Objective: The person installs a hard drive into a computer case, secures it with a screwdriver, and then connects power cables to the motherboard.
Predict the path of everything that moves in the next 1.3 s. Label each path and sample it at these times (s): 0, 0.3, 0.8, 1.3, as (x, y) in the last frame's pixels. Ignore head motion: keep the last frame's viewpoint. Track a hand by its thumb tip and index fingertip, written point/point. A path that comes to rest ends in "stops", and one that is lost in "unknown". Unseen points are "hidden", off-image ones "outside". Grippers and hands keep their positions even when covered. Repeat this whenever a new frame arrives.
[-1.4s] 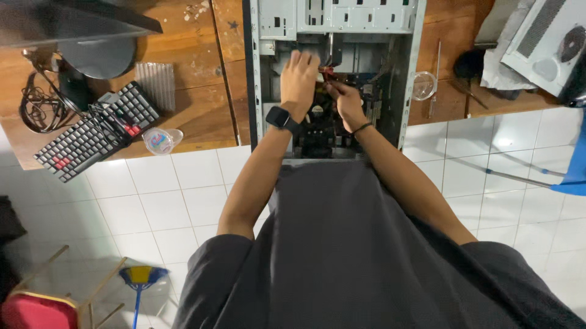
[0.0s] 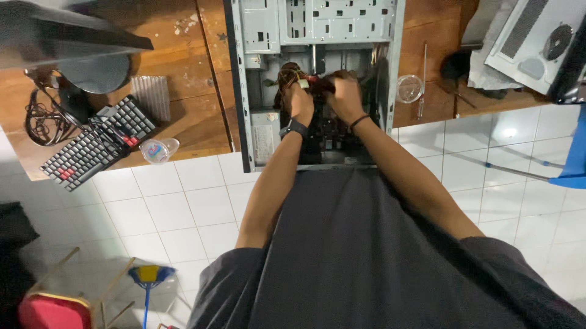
bundle of multicolored power cables: (305, 80) (300, 78) (297, 79) (292, 82)
left hand: (316, 84)/(303, 77) (326, 79)/(305, 72) (301, 74)/(290, 64) (296, 81)/(303, 82)
right hand: (310, 82)/(309, 73) (299, 79)/(302, 73) (309, 91)/(325, 85) (287, 83)/(299, 86)

